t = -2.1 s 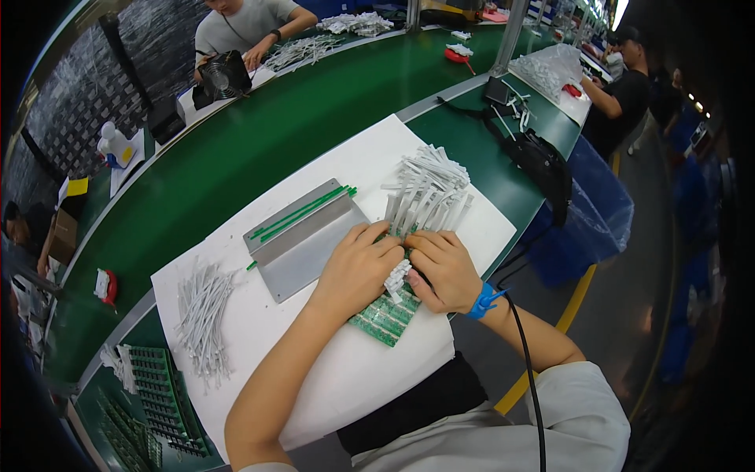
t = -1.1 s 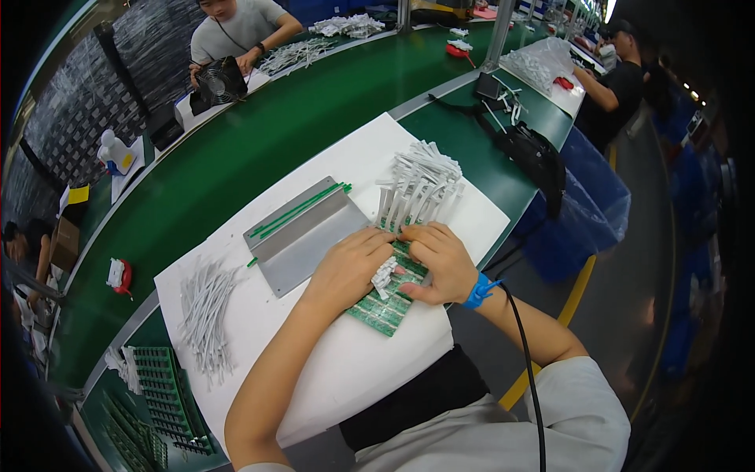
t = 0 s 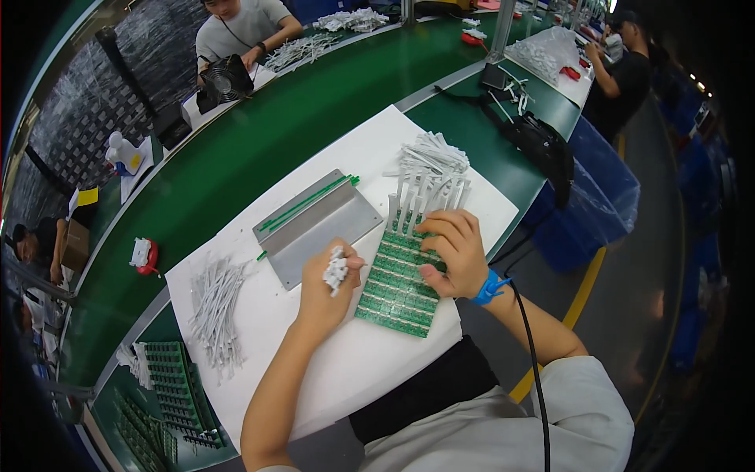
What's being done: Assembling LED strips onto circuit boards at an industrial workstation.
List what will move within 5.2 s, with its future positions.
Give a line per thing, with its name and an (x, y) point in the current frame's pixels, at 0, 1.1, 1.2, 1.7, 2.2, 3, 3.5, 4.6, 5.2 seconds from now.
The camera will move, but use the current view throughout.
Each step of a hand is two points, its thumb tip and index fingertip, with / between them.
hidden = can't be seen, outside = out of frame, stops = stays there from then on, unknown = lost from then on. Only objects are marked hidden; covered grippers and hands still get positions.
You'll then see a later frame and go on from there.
green circuit board panel: (403, 283) (378, 275) stops
bundle of white flat cables: (335, 270) (321, 277) (326, 280) (334, 279) (328, 277) (350, 292) (303, 307) (317, 292) (318, 292)
white flat cable: hidden hidden hidden hidden (391, 258) (402, 282) (427, 217) stops
left hand: (357, 259)/(352, 266) (331, 258)/(348, 273) (335, 266)/(351, 278) (327, 268)/(354, 275) (331, 259)/(352, 274) (376, 289)/(381, 297) (331, 288)/(324, 299) (333, 283)/(336, 281) (333, 283)/(336, 281)
right hand: (421, 262)/(430, 249) (389, 272)/(388, 258) (365, 295)/(362, 273) (349, 293)/(353, 284) (408, 247)/(406, 246) (402, 297)/(394, 265) (421, 227)/(420, 225) (428, 226)/(428, 222) (428, 225)/(426, 222)

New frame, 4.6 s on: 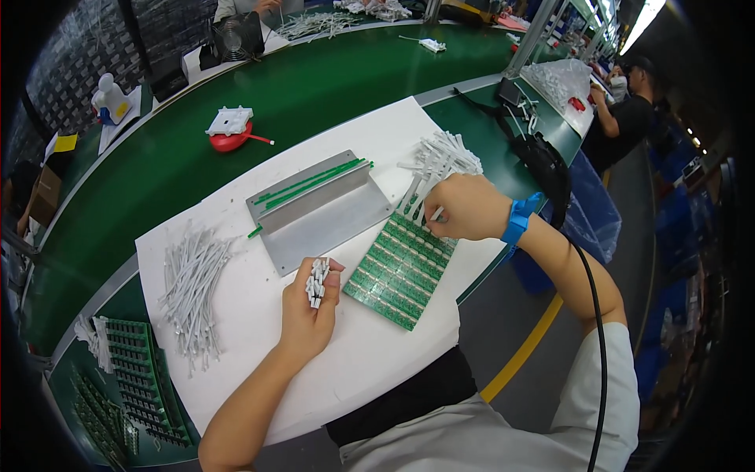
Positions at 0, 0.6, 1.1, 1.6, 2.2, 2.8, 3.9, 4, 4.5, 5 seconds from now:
bundle of white flat cables: (316, 282) (317, 282) (313, 281) (308, 274) (338, 289) (335, 295) (324, 286) (327, 288) (331, 290) (332, 292)
white flat cable: hidden hidden hidden hidden hidden (413, 278) (452, 225) (456, 225) (448, 222) (448, 225)
left hand: (336, 274)/(337, 272) (337, 274)/(339, 271) (334, 275)/(332, 270) (323, 263)/(328, 270) (352, 286)/(356, 292) (348, 277)/(367, 282) (339, 282)/(337, 277) (342, 287)/(340, 279) (345, 292)/(343, 281) (345, 294)/(343, 282)
right hand: (439, 226)/(438, 221) (439, 225)/(436, 221) (433, 227)/(430, 222) (434, 226)/(435, 220) (363, 286)/(362, 272) (439, 268)/(434, 257) (443, 225)/(445, 225) (448, 228)/(448, 226) (449, 233)/(447, 229) (446, 234)/(446, 231)

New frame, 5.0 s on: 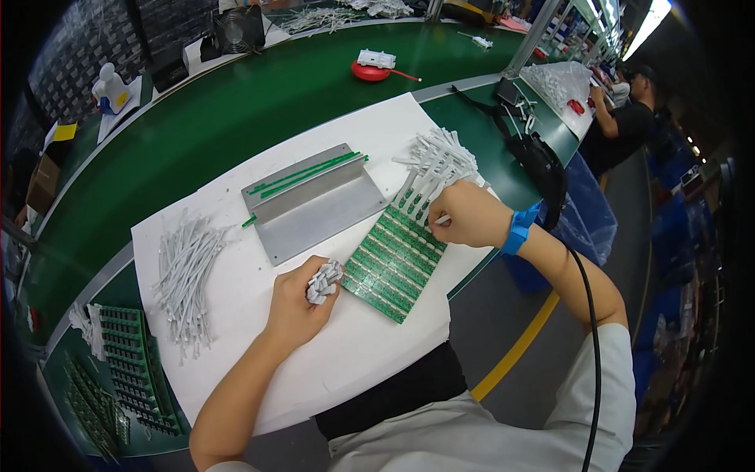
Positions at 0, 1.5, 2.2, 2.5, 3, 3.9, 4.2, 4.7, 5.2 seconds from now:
bundle of white flat cables: (323, 282) (324, 288) (410, 264) (412, 263) (410, 261) (362, 278) (347, 267) (359, 270) (340, 262)
white flat cable: hidden hidden hidden hidden hidden (393, 273) (393, 272) (426, 251) (428, 265)
left hand: (337, 285)/(335, 273) (346, 280)/(326, 281) (391, 265)/(405, 248) (392, 264)/(407, 248) (405, 260)/(409, 245) (389, 265)/(389, 281) (362, 244)/(370, 269) (394, 272)/(390, 271) (369, 258)/(369, 259)
right hand: (439, 229)/(439, 226) (436, 227)/(437, 212) (431, 259)/(441, 252) (430, 259)/(439, 249) (432, 260)/(440, 250) (402, 276)/(391, 275) (424, 258)/(408, 257) (440, 245)/(451, 231) (419, 275)/(420, 264)

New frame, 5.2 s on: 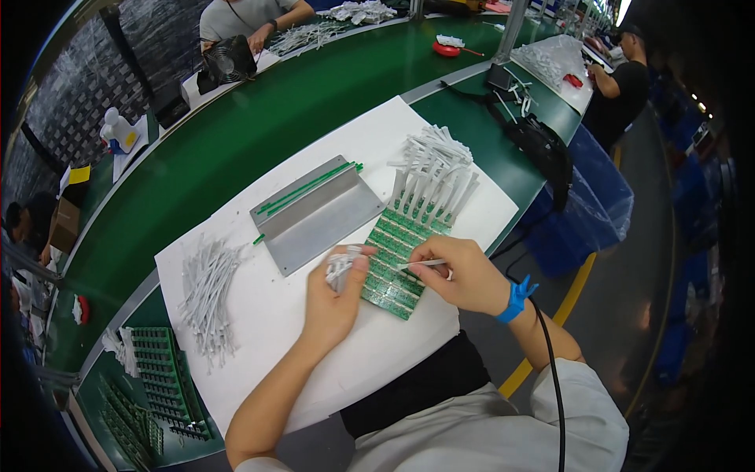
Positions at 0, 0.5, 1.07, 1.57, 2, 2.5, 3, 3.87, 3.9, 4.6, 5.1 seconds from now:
bundle of white flat cables: (341, 268) (318, 294) (338, 301) (344, 303) (347, 305) (322, 287) (352, 298) (333, 289) (325, 287) (323, 288) (338, 292)
white flat cable: (425, 263) (442, 225) (446, 221) (447, 220) (448, 219) (431, 203) hidden hidden hidden hidden hidden
white flat cable: hidden hidden hidden hidden hidden hidden hidden (365, 305) (364, 305) (383, 298) (375, 312)
left hand: (367, 262)/(369, 263) (342, 281)/(323, 298) (353, 294)/(340, 297) (359, 294)/(345, 293) (357, 296)/(345, 295) (330, 280)/(343, 288) (349, 290)/(370, 305) (337, 273)/(353, 296) (331, 271)/(348, 295) (356, 285)/(353, 289) (368, 298)/(364, 289)
right hand: (416, 273)/(417, 263) (443, 230)/(441, 227) (449, 227)/(449, 223) (447, 229)/(446, 224) (446, 229)/(443, 225) (428, 243)/(427, 227) (372, 305)/(371, 288) (374, 308)/(375, 293) (377, 304)/(379, 290) (409, 319)/(405, 303) (387, 323)/(379, 316)

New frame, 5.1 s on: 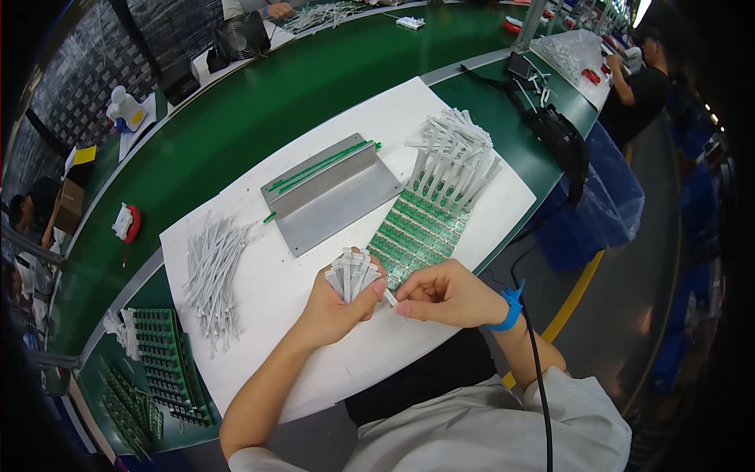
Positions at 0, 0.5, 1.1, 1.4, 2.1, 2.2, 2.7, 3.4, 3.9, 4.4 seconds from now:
bundle of white flat cables: (353, 275) (354, 274) (318, 259) (301, 256) (365, 282) (364, 288) (373, 297) (342, 261) (342, 266) (334, 264)
white flat cable: (390, 297) (420, 257) (438, 261) (472, 213) (475, 216) (474, 215) (473, 210) hidden hidden hidden
white flat cable: hidden hidden hidden hidden hidden hidden hidden hidden (369, 265) (390, 242)
left hand: (384, 282)/(380, 273) (387, 279)/(386, 278) (344, 251)/(350, 252) (323, 247)/(317, 247) (369, 288)/(366, 261) (371, 290)/(371, 260) (380, 296)/(385, 267) (355, 256)/(362, 264) (362, 258)/(374, 260) (361, 256)/(366, 258)
right hand: (402, 309)/(394, 302) (413, 262)/(419, 256) (427, 269)/(430, 260) (468, 223)/(474, 217) (473, 221)/(473, 216) (473, 221)/(473, 216) (468, 222)/(464, 216) (390, 265)/(390, 242) (383, 263)/(383, 254) (422, 229)/(420, 226)

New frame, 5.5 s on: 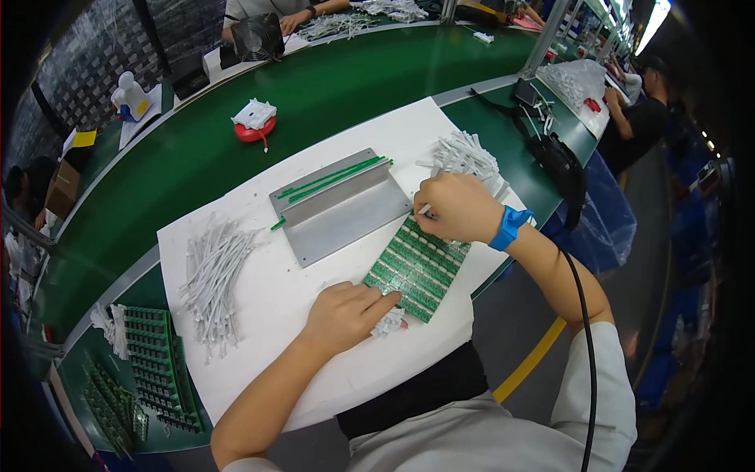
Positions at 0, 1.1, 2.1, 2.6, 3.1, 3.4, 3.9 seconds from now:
bundle of white flat cables: (388, 321) (390, 325) (386, 319) (387, 322) (339, 271) (347, 281) (328, 282)
left hand: (395, 319)/(397, 297) (383, 311)/(398, 294) (382, 308)/(400, 292) (380, 309)/(399, 292) (359, 270)/(356, 268) (341, 257)/(371, 281) (314, 249)/(342, 265)
right hand: (425, 218)/(424, 214) (421, 215)/(423, 211) (417, 215)/(421, 210) (421, 217)/(422, 216) (416, 232)/(419, 199) (370, 294)/(371, 271) (413, 258)/(420, 251)

